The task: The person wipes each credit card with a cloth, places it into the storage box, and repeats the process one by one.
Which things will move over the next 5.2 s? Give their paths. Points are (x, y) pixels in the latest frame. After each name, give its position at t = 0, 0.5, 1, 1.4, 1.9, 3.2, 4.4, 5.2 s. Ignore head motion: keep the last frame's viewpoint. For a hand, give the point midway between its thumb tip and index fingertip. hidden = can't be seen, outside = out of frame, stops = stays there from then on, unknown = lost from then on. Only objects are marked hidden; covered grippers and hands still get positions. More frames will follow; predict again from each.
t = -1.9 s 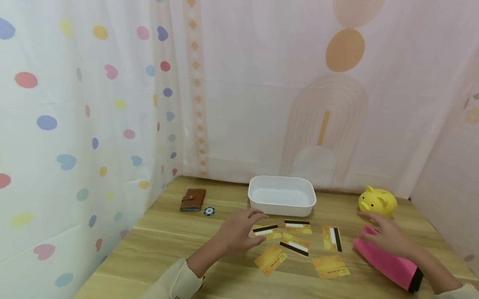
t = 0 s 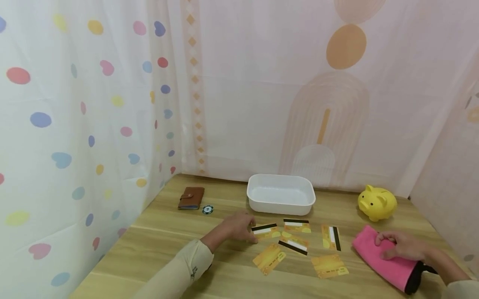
pink cloth with black trim: (385, 261) (386, 261) (386, 262) (387, 264) (382, 261) (332, 248) stops
yellow credit card: (265, 232) (265, 232) (266, 232) (265, 230) (266, 229) (283, 223) (288, 224) (285, 220)
left hand: (245, 233) (244, 233) (245, 231) (244, 227) (245, 223) (259, 216) (266, 222) (263, 216)
right hand: (367, 248) (365, 248) (365, 248) (362, 248) (356, 243) (310, 233) stops

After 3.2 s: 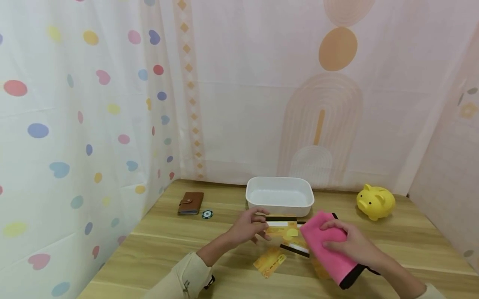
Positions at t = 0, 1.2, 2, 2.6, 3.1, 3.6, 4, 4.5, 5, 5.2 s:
pink cloth with black trim: (331, 249) (330, 247) (328, 248) (330, 246) (332, 242) (333, 230) (323, 229) (318, 228) (307, 229) (305, 229)
yellow credit card: (281, 225) (286, 226) (283, 223) (286, 221) (283, 216) (283, 212) (283, 215) (282, 219) (277, 221) (276, 222)
left hand: (258, 219) (265, 224) (262, 218) (262, 221) (260, 220) (260, 219) (266, 220) (265, 224) stops
right hand: (309, 234) (307, 231) (306, 232) (308, 230) (311, 227) (314, 215) (304, 214) (298, 215) (288, 218) (285, 219)

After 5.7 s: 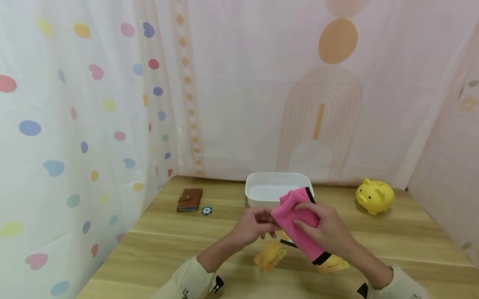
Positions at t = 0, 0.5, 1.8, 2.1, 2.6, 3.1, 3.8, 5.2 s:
pink cloth with black trim: (301, 225) (302, 222) (321, 220) (323, 220) (325, 224) stops
yellow credit card: (277, 220) (278, 221) (287, 217) (285, 216) (285, 214) (286, 214) (288, 216) (283, 209)
left hand: (269, 222) (268, 222) (264, 222) (262, 221) (261, 219) stops
right hand: (282, 217) (285, 214) (303, 210) (306, 211) (308, 213) stops

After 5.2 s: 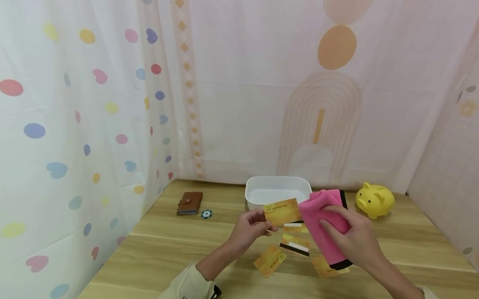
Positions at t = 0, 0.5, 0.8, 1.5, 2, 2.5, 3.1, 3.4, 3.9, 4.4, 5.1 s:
pink cloth with black trim: (326, 227) (311, 226) (305, 225) (296, 225) (296, 226) (303, 225) (313, 224) (317, 221) (319, 220) (324, 221) (322, 231)
yellow credit card: (282, 212) (279, 218) (276, 218) hidden hidden (279, 224) (284, 221) (287, 219) (286, 218) (278, 207) (265, 194)
left hand: (261, 220) (265, 223) (267, 223) (268, 226) (268, 227) (267, 227) (268, 228) (267, 226) (262, 225) (255, 216) (247, 200)
right hand: (309, 217) (293, 216) (287, 217) (278, 218) (279, 219) (286, 217) (297, 215) (301, 211) (302, 209) (306, 210) (303, 219)

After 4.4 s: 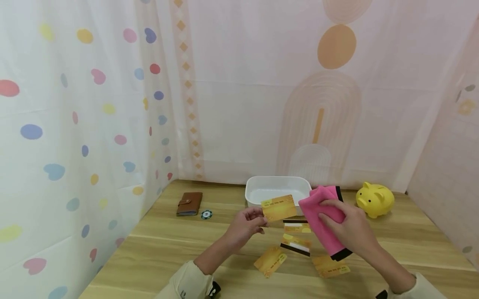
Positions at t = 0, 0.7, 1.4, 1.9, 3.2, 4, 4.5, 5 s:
pink cloth with black trim: (325, 221) (324, 232) (324, 232) (324, 233) (332, 236) (337, 239) stops
yellow credit card: (279, 208) (266, 194) (261, 194) (268, 196) stops
left hand: (256, 217) (247, 200) (245, 196) (245, 201) (257, 253) (248, 254) (248, 243) (251, 254)
right hand: (307, 210) (304, 220) (304, 220) (305, 221) (312, 224) (318, 226) stops

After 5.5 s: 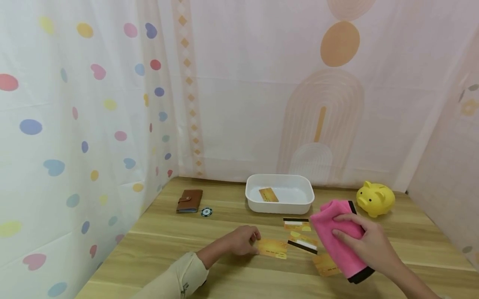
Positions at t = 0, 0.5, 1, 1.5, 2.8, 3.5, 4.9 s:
pink cloth with black trim: (341, 239) (340, 240) (340, 241) (336, 244) (314, 245) (306, 242) (308, 237)
yellow credit card: (272, 249) (272, 249) (273, 249) (274, 240) (283, 235) hidden (285, 237)
left hand: (249, 244) (249, 245) (250, 242) (253, 238) (268, 237) (276, 236) (271, 238)
right hand: (321, 225) (320, 226) (319, 227) (315, 230) (294, 232) (287, 231) (291, 229)

